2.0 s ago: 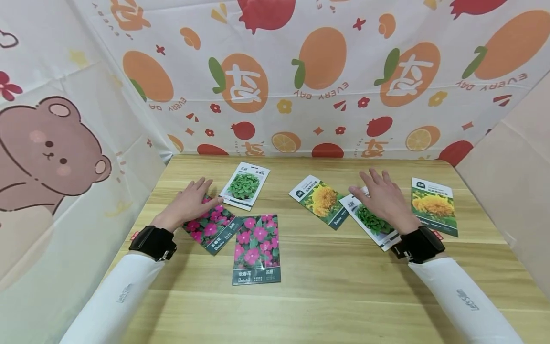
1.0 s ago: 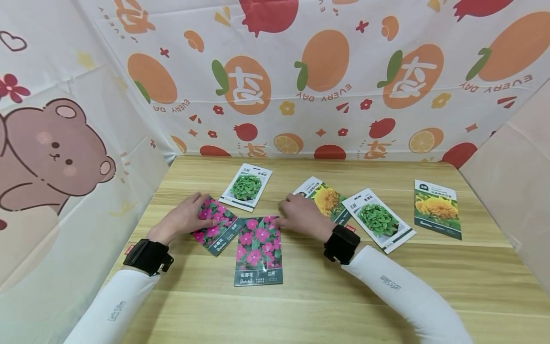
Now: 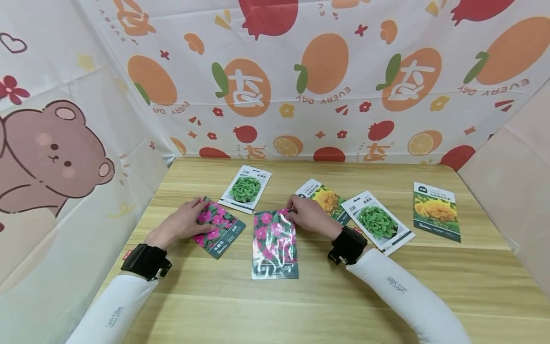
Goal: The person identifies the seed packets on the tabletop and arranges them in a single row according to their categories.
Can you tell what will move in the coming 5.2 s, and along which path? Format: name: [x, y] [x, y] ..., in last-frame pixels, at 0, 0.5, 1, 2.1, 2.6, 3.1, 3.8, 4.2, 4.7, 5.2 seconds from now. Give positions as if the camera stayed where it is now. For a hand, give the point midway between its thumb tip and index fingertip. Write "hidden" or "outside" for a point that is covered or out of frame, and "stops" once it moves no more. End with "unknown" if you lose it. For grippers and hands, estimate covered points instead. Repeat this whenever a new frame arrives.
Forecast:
pink flower seed packet: [217, 228] [218, 229] [216, 230] [216, 230] [220, 231] [242, 219] [259, 217] [262, 209] [258, 211] [235, 213]
pink flower seed packet: [275, 244] [303, 234] [305, 236] [312, 240] [317, 237] stops
white mint seed packet: [245, 188] [245, 188] [245, 188] [277, 194] stops
left hand: [205, 216] [208, 216] [207, 216] [210, 212] [210, 201] [239, 188] [250, 175] [233, 187] [235, 199] [212, 202]
right hand: [284, 215] [307, 205] [294, 200] [285, 224] [289, 224] [266, 205] [269, 202] [276, 199] [275, 201] [291, 195]

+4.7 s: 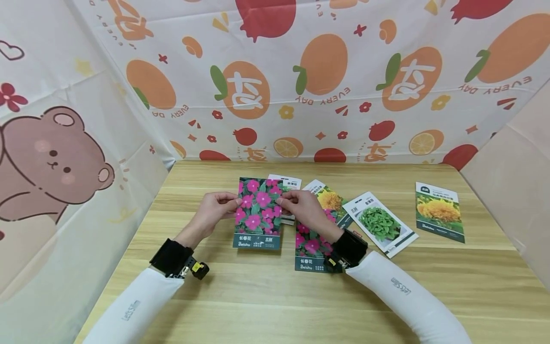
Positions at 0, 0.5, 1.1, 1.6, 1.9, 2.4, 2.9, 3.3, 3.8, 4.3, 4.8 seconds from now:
pink flower seed packet: [259, 214] [235, 216] [220, 222] [215, 224] stops
pink flower seed packet: [317, 241] [317, 241] [317, 241] [317, 241] [317, 241] [317, 241] [318, 239] [318, 241] [331, 240] [339, 231] [323, 225]
white mint seed packet: [281, 199] [281, 199] [281, 199] [281, 199] [281, 199] [281, 199] [281, 199] [282, 199] [291, 195] [308, 194] [307, 195]
left hand: [235, 202] [212, 205] [199, 213] [194, 216] [193, 216] [207, 204] [265, 213] [273, 216] [284, 213] [303, 214] [292, 195]
right hand: [275, 203] [292, 198] [291, 203] [294, 203] [300, 201] [314, 206] [324, 220] [326, 220] [346, 212] [356, 204] [340, 197]

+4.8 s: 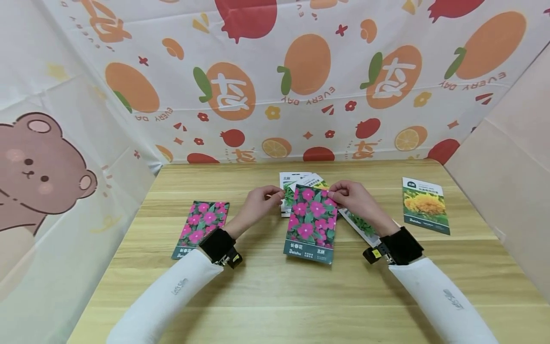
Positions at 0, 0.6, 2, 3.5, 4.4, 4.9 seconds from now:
pink flower seed packet: [312, 224] [300, 225] [253, 226] [244, 232] stops
left hand: [281, 195] [280, 205] [231, 210] [222, 218] [248, 212] [269, 207]
right hand: [329, 195] [315, 195] [272, 223] [265, 226] [295, 212] [319, 211]

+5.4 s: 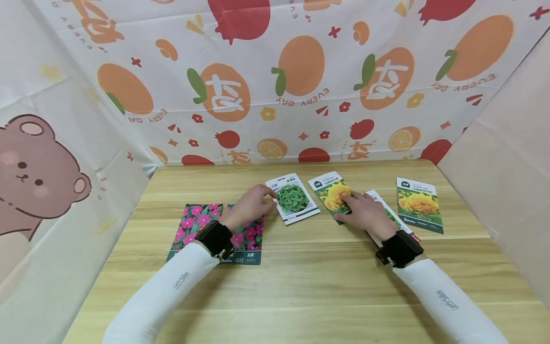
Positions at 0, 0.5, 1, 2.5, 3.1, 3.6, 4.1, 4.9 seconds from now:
white mint seed packet: [292, 198] [292, 198] [291, 198] [299, 207] [292, 216] [287, 224] [285, 229] [284, 233]
left hand: [272, 202] [271, 187] [274, 191] [281, 181] [269, 195] [263, 214] [260, 218] [261, 223]
right hand: [337, 209] [344, 207] [348, 199] [314, 194] [308, 205] [304, 214] [302, 225] [303, 228]

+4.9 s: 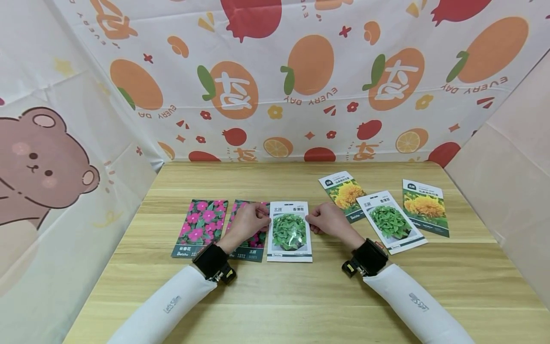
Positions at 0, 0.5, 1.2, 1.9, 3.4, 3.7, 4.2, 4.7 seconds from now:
white mint seed packet: [391, 222] [391, 222] [391, 222] [391, 222] [391, 222] [391, 221] [389, 219] [366, 217]
left hand: [266, 220] [265, 216] [259, 224] [261, 212] [262, 204] stops
right hand: [308, 227] [308, 227] [309, 228] [328, 212] [398, 223] [401, 219] [407, 209] [384, 208]

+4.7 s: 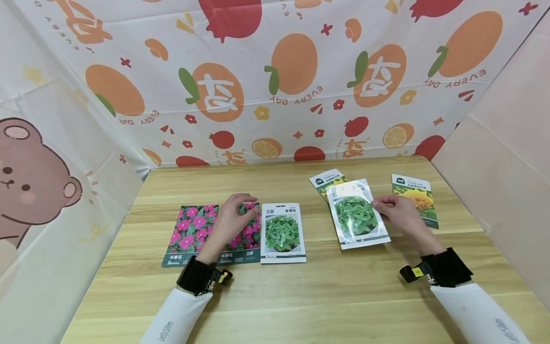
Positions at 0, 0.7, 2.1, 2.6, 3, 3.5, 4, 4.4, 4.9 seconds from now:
white mint seed packet: [357, 214] [328, 224] [325, 228] stops
yellow marigold seed packet: [337, 194] [337, 194] [337, 194] [337, 194] [339, 193] [351, 194] [355, 194] stops
left hand: [253, 207] [255, 208] [302, 244] [303, 243] [302, 244] [302, 244] [302, 244] [303, 241] [278, 214]
right hand: [374, 205] [344, 215] [342, 225] [352, 211] [346, 203] [360, 205] [368, 199] [367, 190] [368, 198]

